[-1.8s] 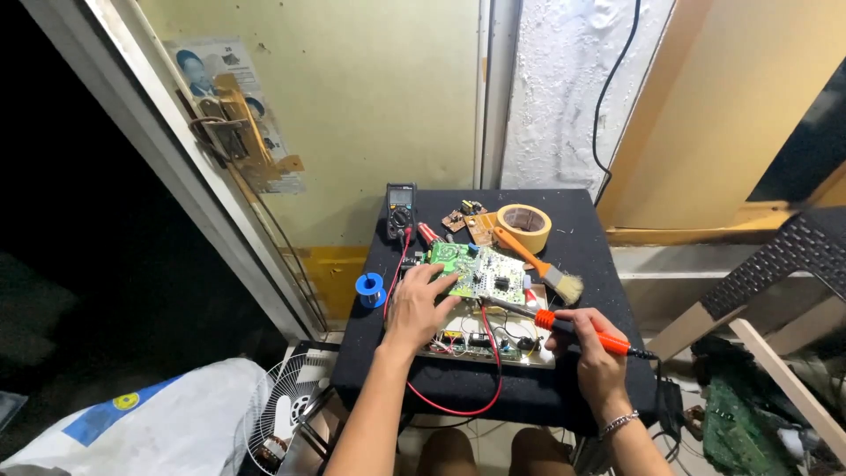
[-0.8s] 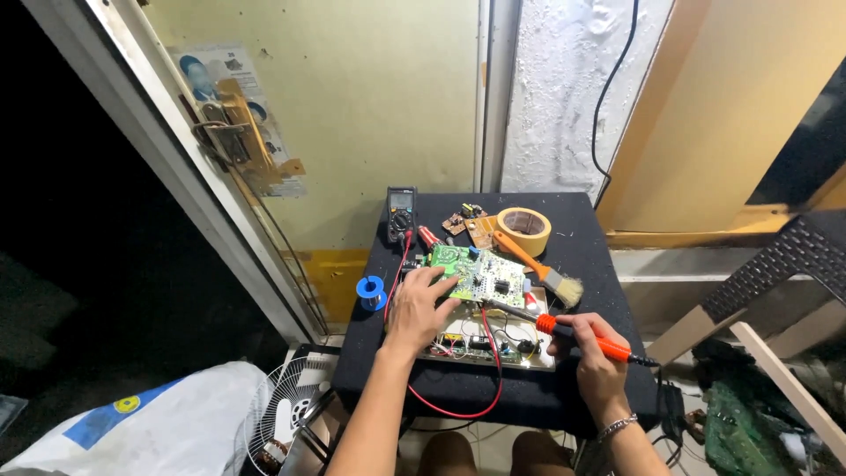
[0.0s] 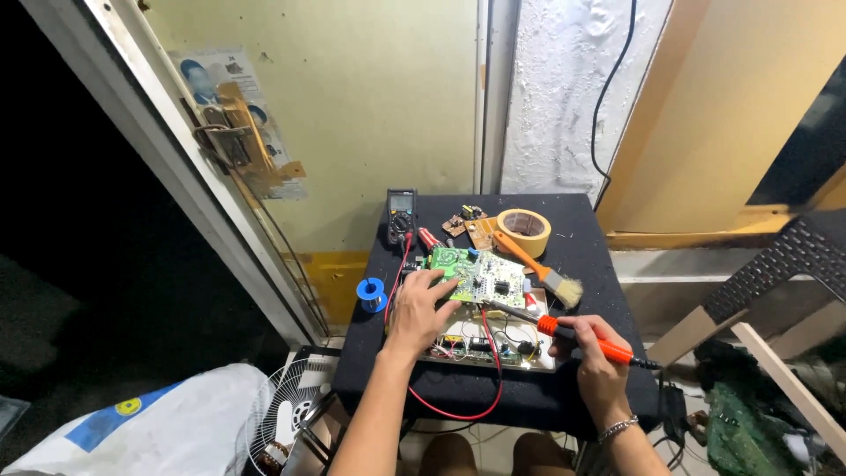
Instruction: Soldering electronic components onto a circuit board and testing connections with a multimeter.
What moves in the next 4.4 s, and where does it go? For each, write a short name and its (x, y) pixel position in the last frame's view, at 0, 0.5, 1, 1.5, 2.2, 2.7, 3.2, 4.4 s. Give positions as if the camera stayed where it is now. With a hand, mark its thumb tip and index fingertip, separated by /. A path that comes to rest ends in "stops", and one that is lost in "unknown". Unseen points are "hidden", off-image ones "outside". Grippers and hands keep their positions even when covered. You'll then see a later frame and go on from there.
right hand: (579, 321)/(558, 326) (576, 320)/(555, 325) (574, 321)/(554, 326) (572, 323)/(553, 328) (570, 331)/(552, 333) (565, 336)/(550, 335) (559, 341)/(547, 338) (567, 333)/(551, 331)

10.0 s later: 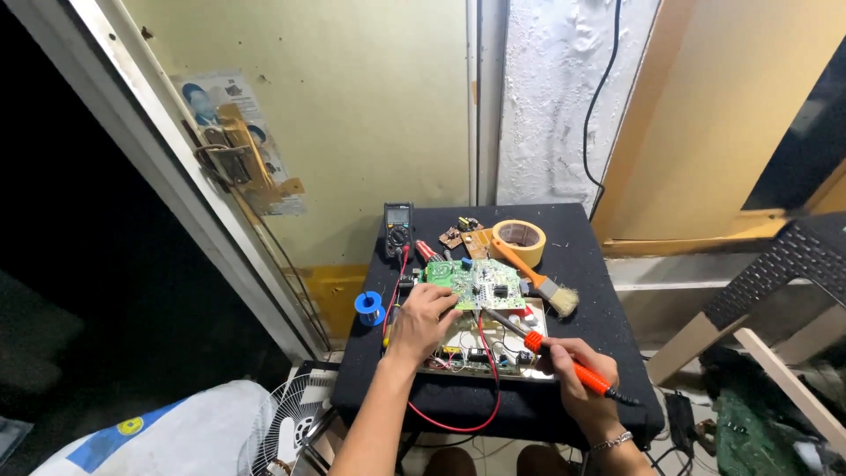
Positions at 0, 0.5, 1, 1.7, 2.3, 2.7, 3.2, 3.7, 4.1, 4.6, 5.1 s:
orange-handled soldering iron: (543, 348) (547, 347) (547, 346) (546, 347) (546, 347) (547, 348) (559, 348) (555, 344) (556, 349) (566, 340) (567, 342)
left hand: (460, 312)/(455, 296) (460, 312)/(455, 296) (459, 312)/(455, 296) (460, 313)/(454, 296) (460, 312)/(454, 296) (460, 313)/(455, 296) (458, 307)/(453, 291) (460, 282)/(456, 273) (461, 285)/(455, 275) (460, 308)/(457, 292) (462, 286)/(463, 281)
right hand: (556, 347)/(544, 343) (562, 347)/(547, 345) (563, 348)/(548, 345) (560, 346)/(547, 344) (561, 347)/(547, 346) (562, 347)/(548, 346) (578, 346)/(561, 345) (571, 341)/(556, 338) (576, 347)/(559, 345) (593, 334)/(569, 334) (591, 338)/(569, 333)

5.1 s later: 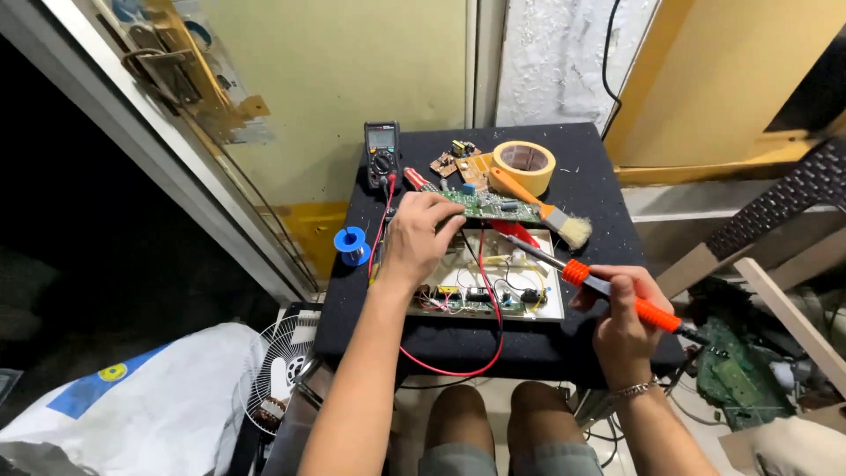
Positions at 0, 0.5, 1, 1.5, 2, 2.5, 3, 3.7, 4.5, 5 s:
orange-handled soldering iron: (588, 280) (580, 290) (569, 290) (586, 274) (581, 289) (574, 290) (576, 292) (570, 298) stops
left hand: (462, 218)/(463, 212) (467, 203)/(460, 190) (463, 212)/(456, 194) (463, 218)/(459, 206) (465, 243)/(460, 224) (463, 248)/(460, 231) (463, 250)/(459, 236) (467, 252)/(459, 233) (476, 259)/(457, 187) (472, 259)/(453, 191)
right hand: (619, 274)/(589, 269) (599, 286)/(582, 281) (587, 288)/(575, 285) (615, 281)/(599, 273) (603, 293)/(592, 283) (595, 290)/(584, 284) (598, 294)/(585, 286) (586, 298)/(576, 293) stops

